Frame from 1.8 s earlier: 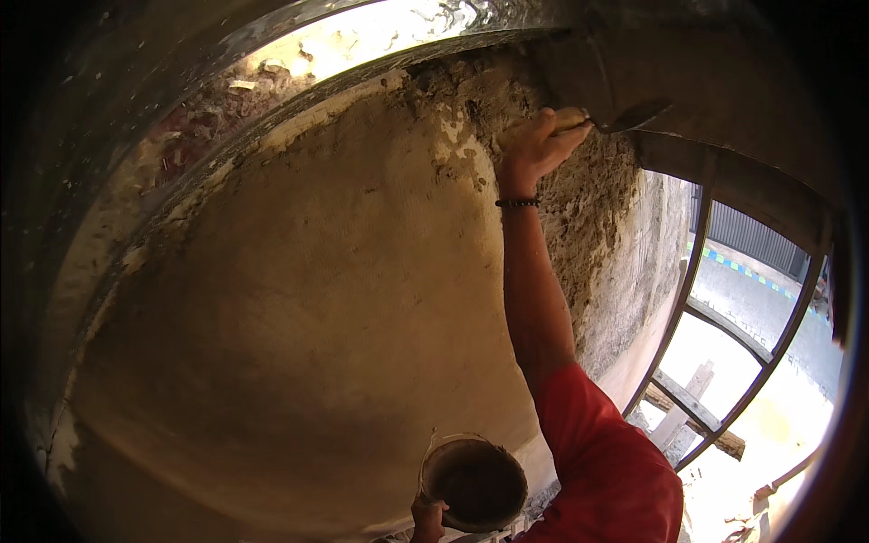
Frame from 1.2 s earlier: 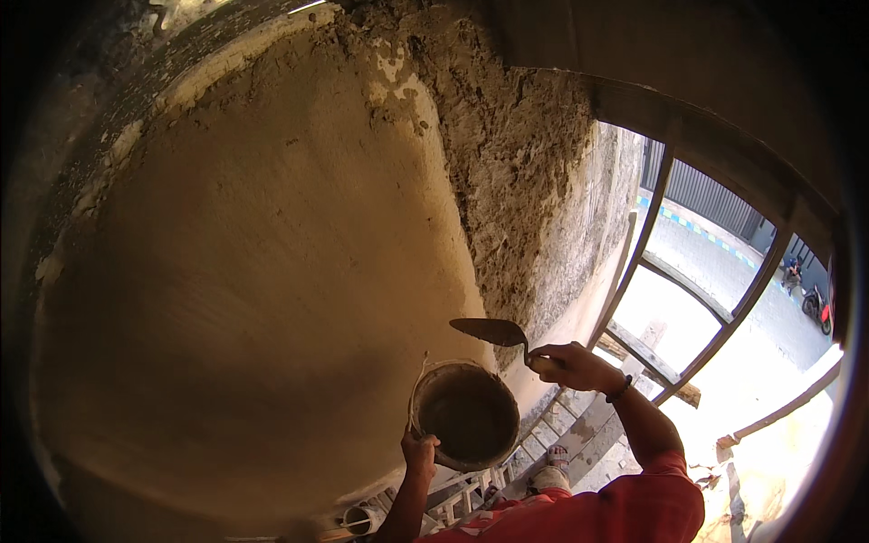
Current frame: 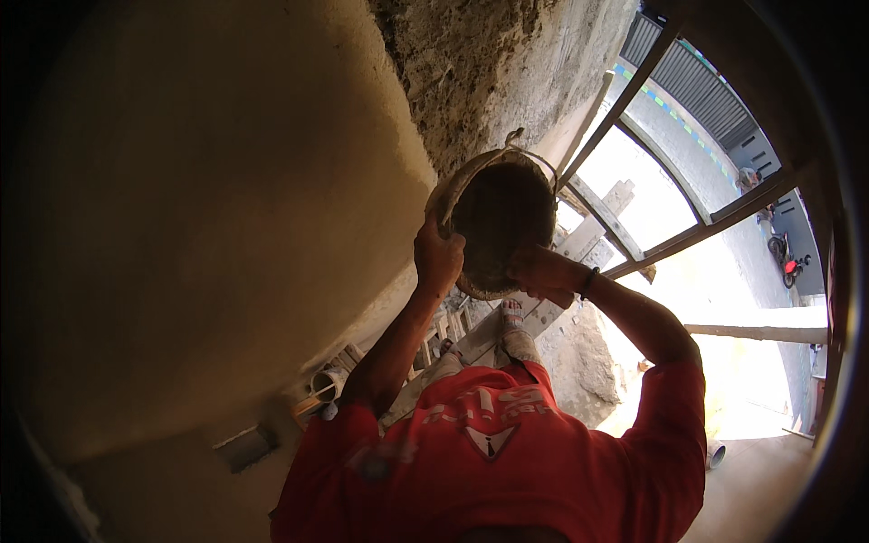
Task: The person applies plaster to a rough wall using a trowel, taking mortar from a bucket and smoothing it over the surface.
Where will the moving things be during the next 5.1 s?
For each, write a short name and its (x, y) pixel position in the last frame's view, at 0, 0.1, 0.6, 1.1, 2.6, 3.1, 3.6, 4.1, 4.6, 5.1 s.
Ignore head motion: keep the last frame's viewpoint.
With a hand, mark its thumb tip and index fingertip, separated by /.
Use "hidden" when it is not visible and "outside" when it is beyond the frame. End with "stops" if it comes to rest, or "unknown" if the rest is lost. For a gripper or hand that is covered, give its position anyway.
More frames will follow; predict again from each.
mortar bucket: (494, 223) (495, 225) (485, 201) (473, 186) (400, 310) (400, 313) (422, 300) (424, 296) (463, 242) (475, 235)
wooden-handled pointed trowel: (519, 276) (506, 270) (493, 235) (520, 209) (451, 64) (454, 6) (676, 128) (480, 34) (501, 228) (504, 230)
left hand: (455, 239)/(446, 204) (456, 244)/(447, 207) (450, 228)/(433, 188) (440, 216)/(421, 192) (377, 342)/(367, 336) (377, 344)/(359, 332) (397, 332)/(381, 317) (399, 328)/(388, 323) (434, 275)/(418, 246) (439, 265)/(428, 223)
right hand: (507, 275)/(511, 279) (503, 271)/(507, 281) (510, 251)/(510, 262) (539, 220)/(522, 225) (428, 74)/(425, 79) (456, 23)/(440, 21) (645, 121)/(639, 117) (449, 73)/(465, 55) (512, 258)/(508, 248) (518, 260)/(507, 244)

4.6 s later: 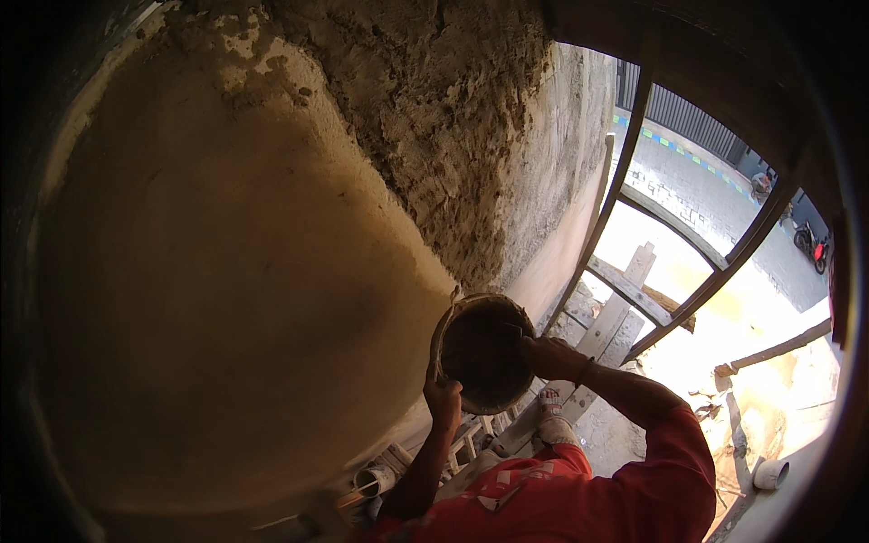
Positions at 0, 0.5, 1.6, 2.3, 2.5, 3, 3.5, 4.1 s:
mortar bucket: (483, 353) (491, 348) (490, 348) (451, 328) (448, 337) (426, 385) (420, 409) (411, 424)
wooden-handled pointed trowel: (517, 335) (518, 339) (506, 383) (492, 302) (524, 255) (523, 138) (496, 187) (437, 119)
left hand: (458, 386)/(442, 360) (460, 378)/(448, 341) (459, 372)/(449, 339) (423, 363)/(407, 342) (419, 369)/(405, 353) (405, 417)/(389, 404) (399, 445)/(386, 433) (396, 461)/(382, 449)
right hand: (530, 362)/(526, 352) (535, 364)/(523, 351) (512, 380)/(508, 389) (521, 316)/(502, 316) (541, 281)/(523, 271) (476, 159)/(487, 150) (469, 197)/(463, 198) (410, 124)/(410, 127)

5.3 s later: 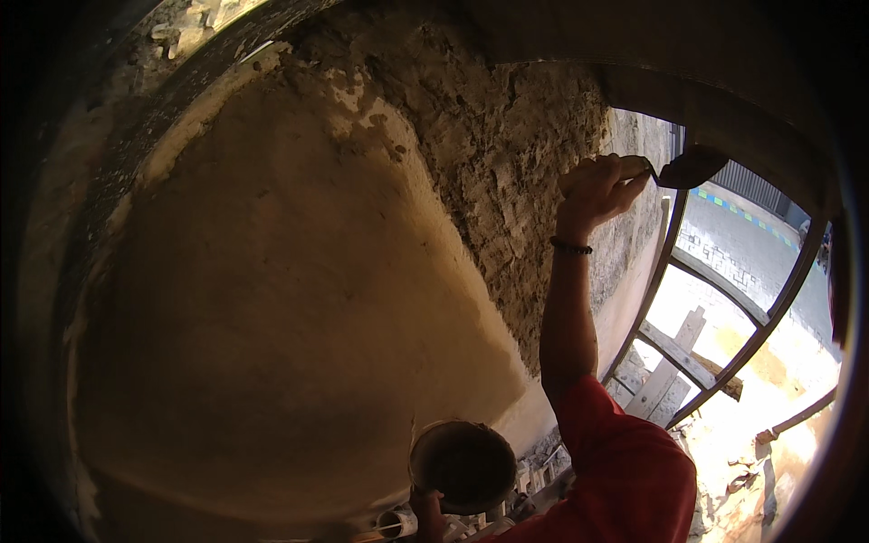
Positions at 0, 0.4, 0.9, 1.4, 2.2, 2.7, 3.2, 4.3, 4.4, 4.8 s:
mortar bucket: (463, 467) (486, 451) (522, 399) (526, 390) (557, 351) (565, 354) (557, 351) (539, 404) (542, 396) (544, 362)
wooden-handled pointed trowel: (669, 174) (561, 204) (557, 378) (554, 370) (587, 328) (591, 377) (572, 356) (535, 192) (560, 228) (572, 317)
left hand: (439, 500)/(431, 485) (460, 480)/(444, 468) (490, 428)/(478, 394) (486, 417)/(478, 381) (532, 374)/(518, 347) (551, 374)/(536, 352) (527, 381)/(508, 357) (534, 436)/(517, 430) (537, 429)/(513, 422) (538, 400)/(508, 390)
right hand: (600, 154)/(615, 152) (540, 251)/(542, 236) (568, 402)/(565, 390) (573, 399)/(566, 387) (599, 340)/(597, 336) (598, 387)/(599, 385) (597, 367)/(594, 360) (566, 171)/(561, 170) (589, 207)/(578, 205) (589, 299)/(578, 300)

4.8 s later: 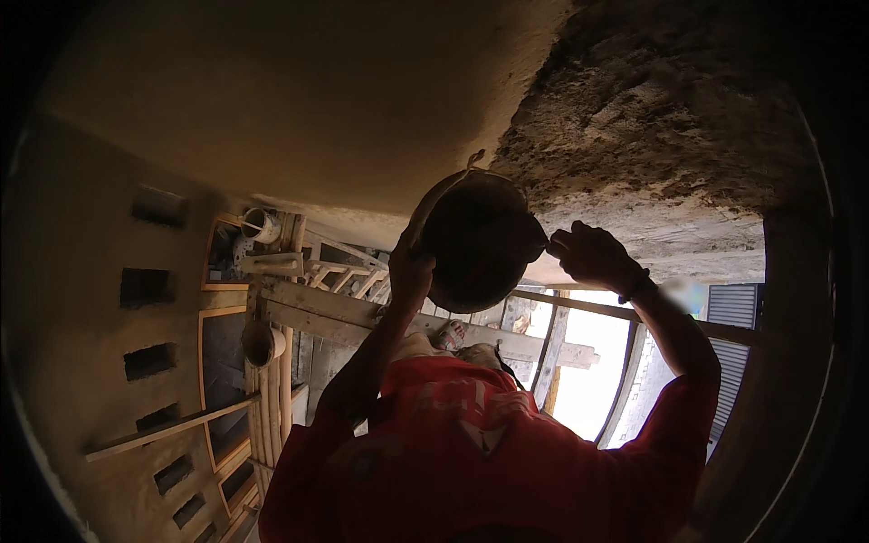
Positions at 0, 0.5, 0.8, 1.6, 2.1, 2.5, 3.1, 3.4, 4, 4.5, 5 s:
mortar bucket: (470, 240) (486, 224) (490, 232) (502, 233) (480, 221) (420, 257) (410, 258) (413, 265) (407, 267) (418, 267) (407, 272)
wooden-handled pointed trowel: (532, 244) (520, 243) (537, 256) (520, 264) (524, 236) (602, 271) (583, 192) (542, 169) (617, 84) (696, 34) (743, 133)
left hand: (427, 261)/(419, 223) (437, 241)/(431, 199) (442, 252)/(441, 209) (468, 258)/(451, 208) (433, 250)/(423, 209) (382, 285)/(374, 257) (377, 285)/(370, 266) (381, 292)/(372, 275) (375, 294)/(366, 277) (383, 287)/(375, 268) (373, 294)/(363, 278)
right hand: (561, 255)/(553, 242) (534, 254)/(530, 235) (535, 269)/(530, 250) (514, 275)/(516, 269) (556, 272)/(560, 253) (670, 261)/(660, 246) (630, 213)/(627, 188) (572, 186)/(572, 178) (660, 117)/(659, 93) (745, 99)/(746, 67) (761, 163)/(732, 99)

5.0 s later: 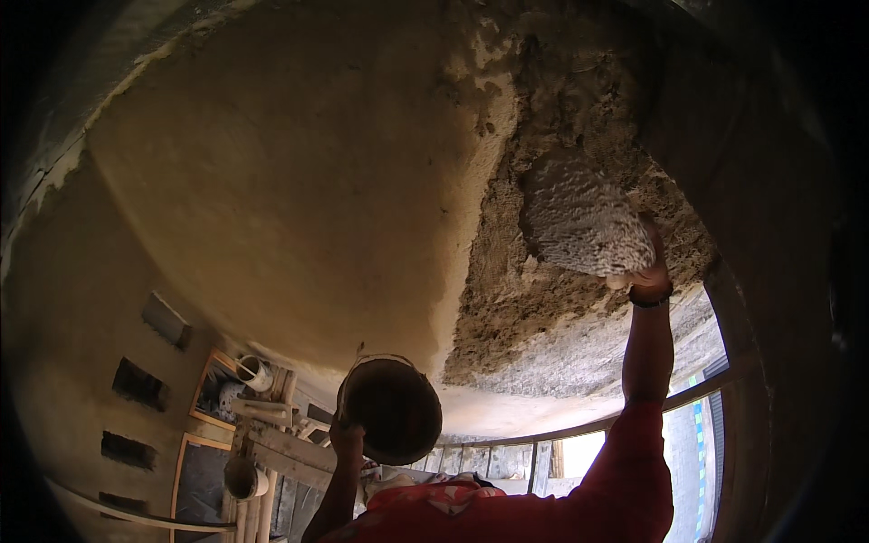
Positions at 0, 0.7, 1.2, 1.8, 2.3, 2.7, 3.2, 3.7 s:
wooden-handled pointed trowel: (597, 228) (540, 233) (554, 158) (554, 132) (546, 112) (458, 242) (502, 158) (495, 107)
right hand: (613, 239)/(588, 209) (580, 238)/(578, 225) (596, 163)/(594, 150) (603, 147)/(603, 130) (604, 141)/(607, 109) (554, 168)/(528, 128) (546, 160)/(543, 150) (534, 110)/(546, 115)

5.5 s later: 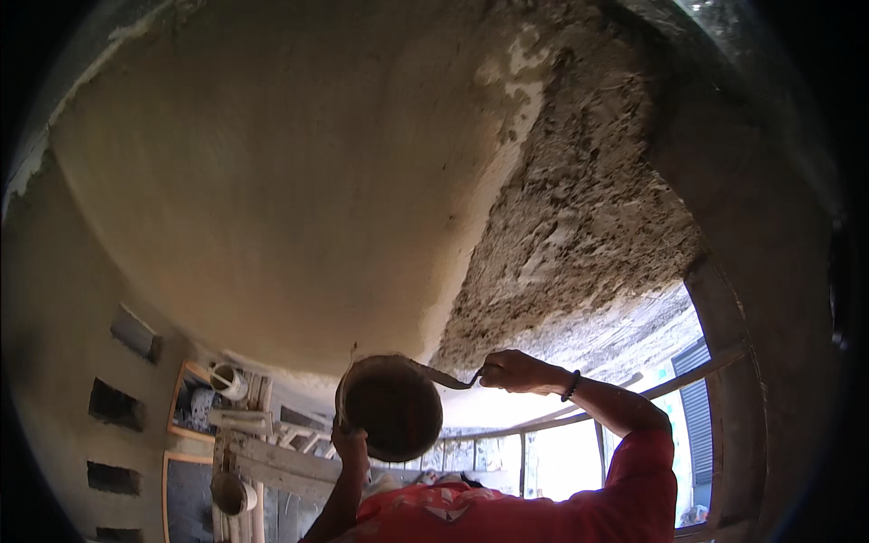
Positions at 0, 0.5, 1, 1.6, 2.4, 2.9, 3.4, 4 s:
mortar bucket: (390, 409) (386, 366) (371, 340) (373, 356) (396, 361) (415, 366) (397, 371) (403, 379)
wooden-handled pointed trowel: (459, 380) (426, 401) (383, 360) (403, 386) (412, 365) (436, 388) (416, 399) (422, 381)
left hand: (365, 431)/(352, 409) (364, 405)/(345, 375) (334, 370)/(328, 339) (329, 370)/(331, 339) (353, 369)/(357, 339) (376, 374)/(378, 344) (360, 375)/(367, 347) (364, 383)/(373, 354)
right hand: (486, 380)/(489, 378) (422, 397)/(420, 397) (399, 385)/(386, 366) (424, 400)/(409, 380) (425, 386)/(416, 364) (448, 407)/(443, 388) (423, 422)/(424, 402) (408, 411)/(424, 392)

